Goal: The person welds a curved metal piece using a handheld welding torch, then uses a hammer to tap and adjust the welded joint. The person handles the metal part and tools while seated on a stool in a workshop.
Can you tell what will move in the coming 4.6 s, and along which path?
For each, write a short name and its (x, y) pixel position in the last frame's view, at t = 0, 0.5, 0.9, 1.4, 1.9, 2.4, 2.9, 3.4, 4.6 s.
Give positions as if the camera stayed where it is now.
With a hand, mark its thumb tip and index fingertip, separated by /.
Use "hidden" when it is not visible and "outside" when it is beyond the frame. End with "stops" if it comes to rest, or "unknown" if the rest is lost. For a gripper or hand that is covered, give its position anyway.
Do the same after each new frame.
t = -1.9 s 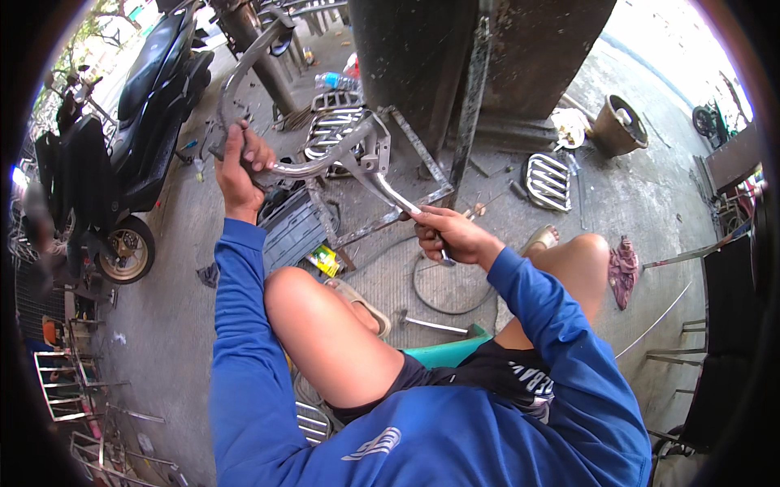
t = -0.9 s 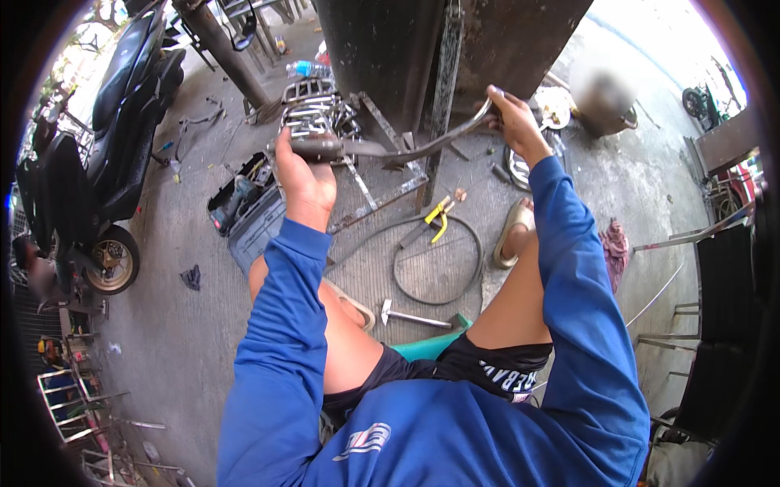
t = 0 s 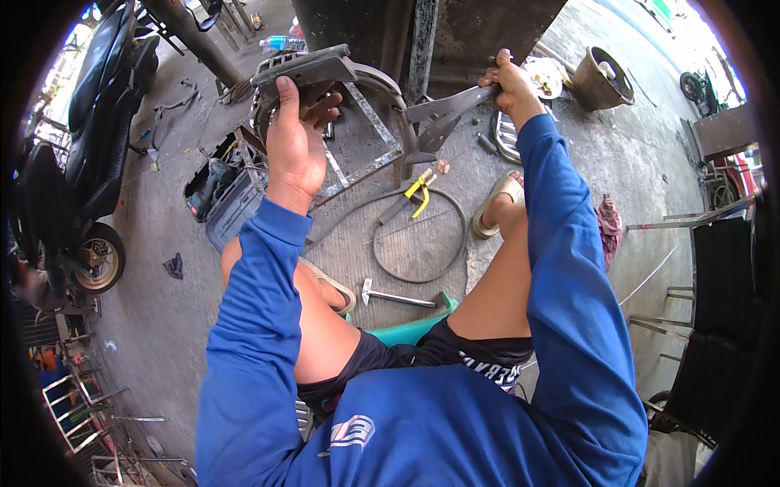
curved metal motorcycle center stand: (388, 88) (397, 88) (384, 97) (314, 87) (286, 77) (275, 84) (272, 83) (327, 62) (291, 75)
left hand: (281, 80)/(315, 78) (278, 85)/(320, 82) (309, 96)/(317, 91) (230, 99)/(221, 88) (213, 95)/(210, 93) (197, 109)/(195, 114) (200, 106)/(200, 109) (254, 106)/(237, 90) (173, 124)/(192, 124)
right hand: (503, 43)/(495, 60) (569, 30)/(544, 33) (617, 96)/(559, 110) (426, 128)/(413, 145) (400, 90)/(397, 113) (407, 97)/(405, 122) (391, 99)/(398, 118) (441, 66)/(450, 70) (433, 77)/(447, 80)

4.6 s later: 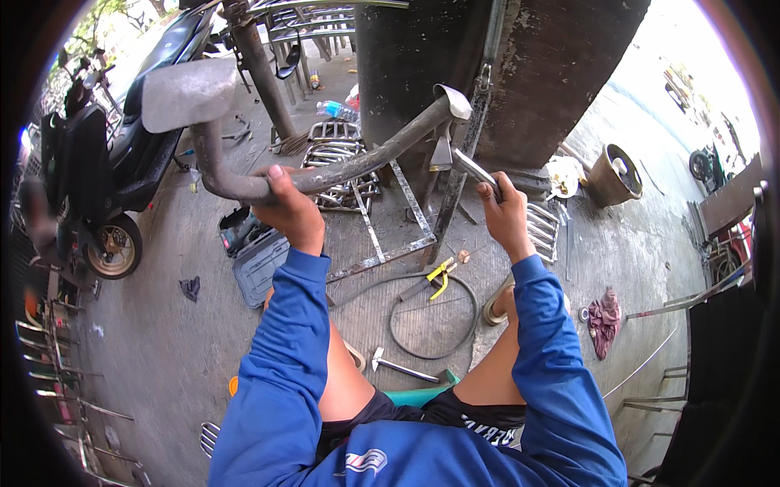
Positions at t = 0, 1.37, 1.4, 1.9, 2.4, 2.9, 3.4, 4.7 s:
curved metal motorcycle center stand: (372, 161) (424, 163) (425, 163) (411, 155) (341, 203) (375, 236) (355, 180) (388, 178)
left hand: (271, 169)/(280, 173) (362, 175)/(375, 178) (363, 176)/(376, 178) (334, 149)/(342, 150) (290, 131)/(303, 144) (363, 136)/(364, 140) (435, 122)/(423, 111) (235, 149)/(246, 184)
right hand: (477, 183)/(486, 186) (563, 169)/(542, 151) (564, 171)/(544, 153) (544, 196)/(528, 186) (375, 334)/(367, 317) (385, 364)/(366, 350) (487, 189)/(487, 183) (490, 141)/(479, 149)

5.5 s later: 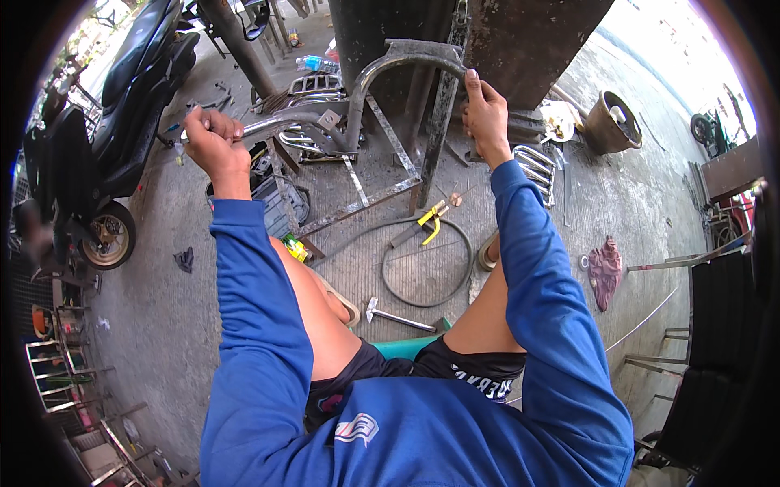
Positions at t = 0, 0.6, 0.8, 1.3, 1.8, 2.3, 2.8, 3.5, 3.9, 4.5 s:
curved metal motorcycle center stand: (355, 112) (366, 110) (366, 105) (374, 95) (350, 83) (270, 141) (343, 109) (328, 187) (326, 187) (326, 176)
left hand: (199, 105)/(205, 125) (209, 111)/(223, 118) (206, 111)/(221, 117) (212, 110)/(232, 110) (252, 99)/(267, 101) (268, 102)/(282, 100) (230, 105)/(230, 105) (234, 122)/(246, 130) (235, 120)/(247, 127) (224, 123)/(237, 126)
right hand: (469, 73)/(463, 81) (486, 78)/(464, 90) (487, 79)/(471, 91) (499, 76)/(486, 88) (453, 114)/(451, 103) (350, 274)/(350, 214) (465, 123)/(455, 119) (406, 191)/(399, 195) (422, 196)/(410, 206) (425, 217)/(407, 235)

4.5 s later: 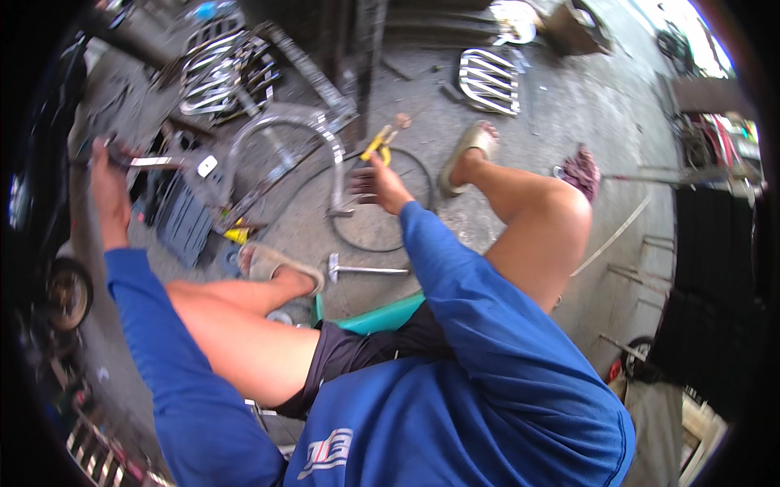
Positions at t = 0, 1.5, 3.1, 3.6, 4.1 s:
curved metal motorcycle center stand: (238, 140) outside (505, 155) stops
left hand: (99, 143)/(117, 134) (183, 32)/(184, 13) (287, 278)/(291, 238) (282, 244)/(275, 231) (207, 330)/(204, 327)
right hand: (370, 153)/(352, 177) (689, 81)/(640, 67) (528, 229)/(536, 222) (393, 182)/(366, 140) (574, 255)/(564, 200)

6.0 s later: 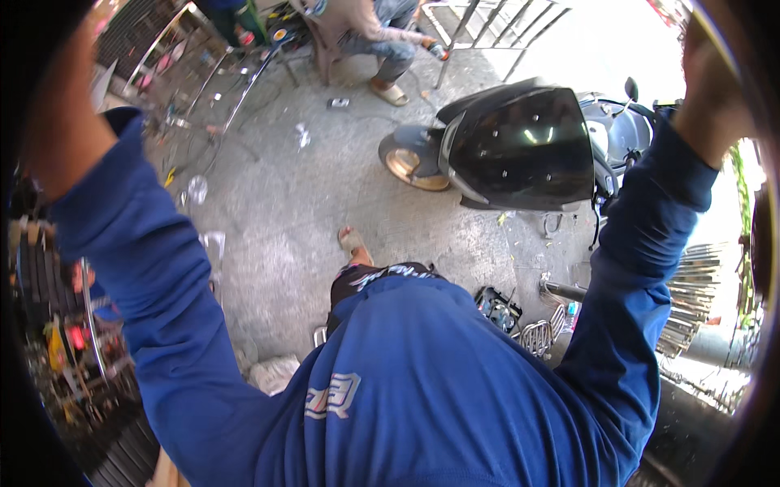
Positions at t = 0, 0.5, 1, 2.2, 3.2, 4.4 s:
ball-peen hammer with steel handle: hidden hidden hidden (547, 75) (527, 101) hidden

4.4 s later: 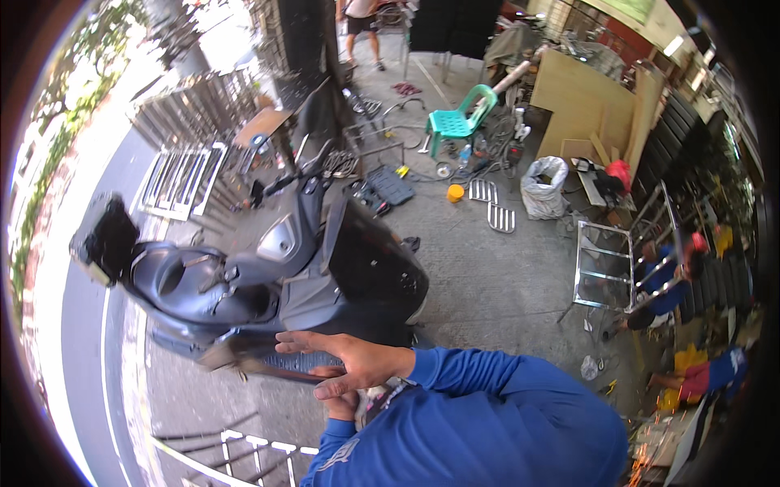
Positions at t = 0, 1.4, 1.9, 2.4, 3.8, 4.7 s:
ball-peen hammer with steel handle: hidden (555, 217) (508, 134) (461, 90) (386, 94) (406, 70)
left hand: (351, 373)/(341, 372) (446, 282)/(436, 288) (452, 177)/(450, 199) (425, 146)/(419, 158) (384, 107)/(381, 113) (407, 116)/(403, 118)
right hand: (318, 387)/(290, 341) (539, 243)/(544, 246) (509, 160)/(505, 161) (466, 113)/(465, 116) (392, 107)/(390, 110) (404, 70)/(403, 67)

